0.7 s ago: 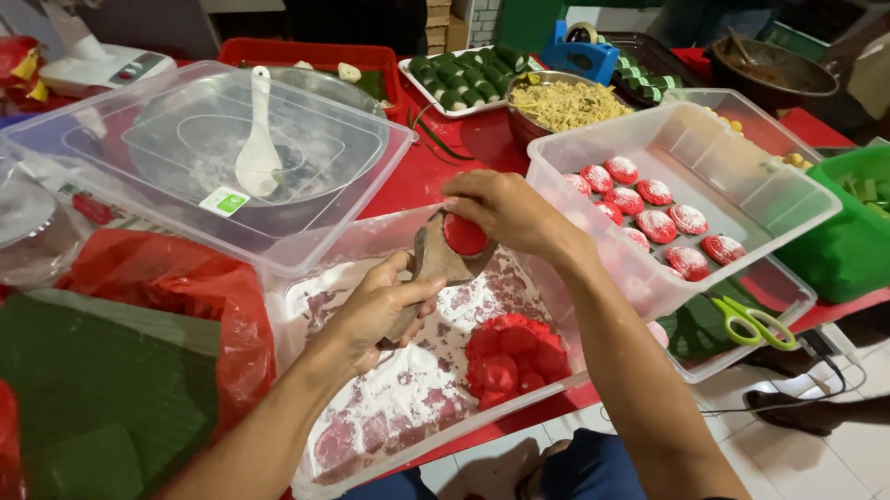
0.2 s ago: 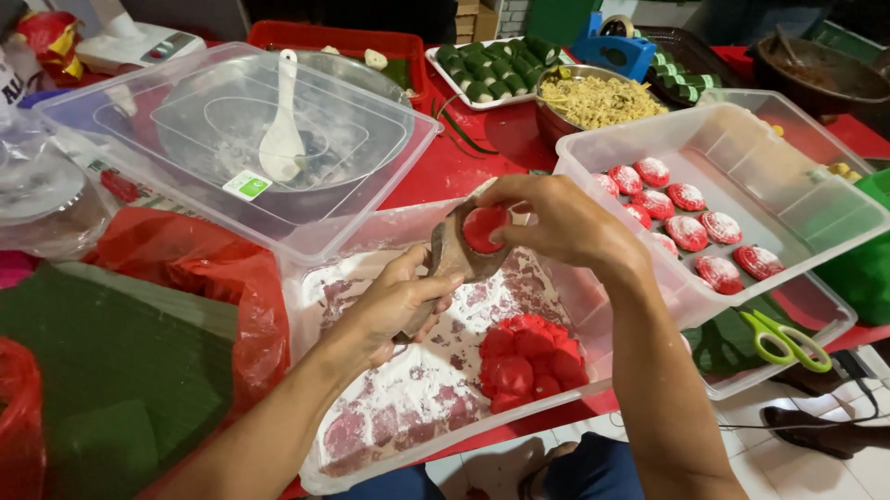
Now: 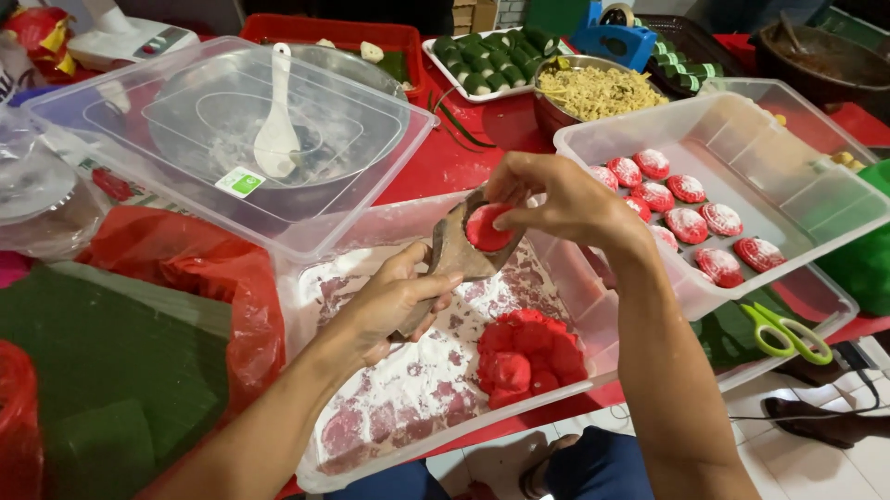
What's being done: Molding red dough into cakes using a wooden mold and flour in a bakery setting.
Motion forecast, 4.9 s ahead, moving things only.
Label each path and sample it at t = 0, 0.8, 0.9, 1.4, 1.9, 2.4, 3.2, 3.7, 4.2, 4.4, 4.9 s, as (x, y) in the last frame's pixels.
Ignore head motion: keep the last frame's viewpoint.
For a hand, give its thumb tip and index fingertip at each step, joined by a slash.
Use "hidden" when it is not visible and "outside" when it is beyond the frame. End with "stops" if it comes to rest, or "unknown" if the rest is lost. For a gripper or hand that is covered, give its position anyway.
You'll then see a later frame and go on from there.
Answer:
right hand: (495, 232)/(488, 201) (492, 236)/(484, 206) (493, 232)/(484, 203) (482, 203)/(472, 178) (412, 200)/(399, 162) (429, 193)/(411, 173) (418, 208)/(423, 220) (459, 151)/(423, 172) (465, 139)/(412, 142) (459, 154)/(414, 156) (518, 164)/(507, 144)

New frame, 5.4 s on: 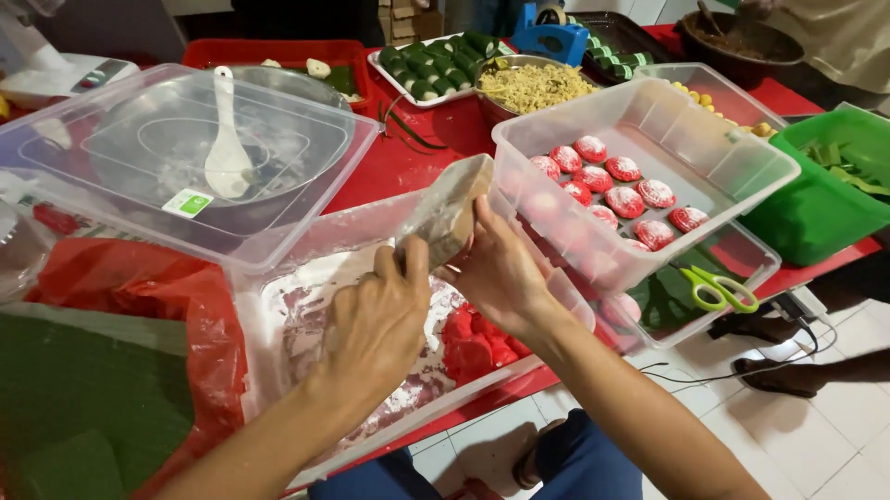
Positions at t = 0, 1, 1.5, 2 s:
wooden cake mold: (442, 219) (327, 304) (310, 312) hidden
round red dough cake: (504, 222) (692, 199) (679, 295) (665, 290)
left hand: (392, 303)/(410, 252) (294, 374)/(287, 341) (281, 377)/(279, 350) unknown
right hand: (483, 195)/(436, 208) (691, 223)/(664, 184) (676, 307)/(664, 284) (668, 303)/(653, 277)

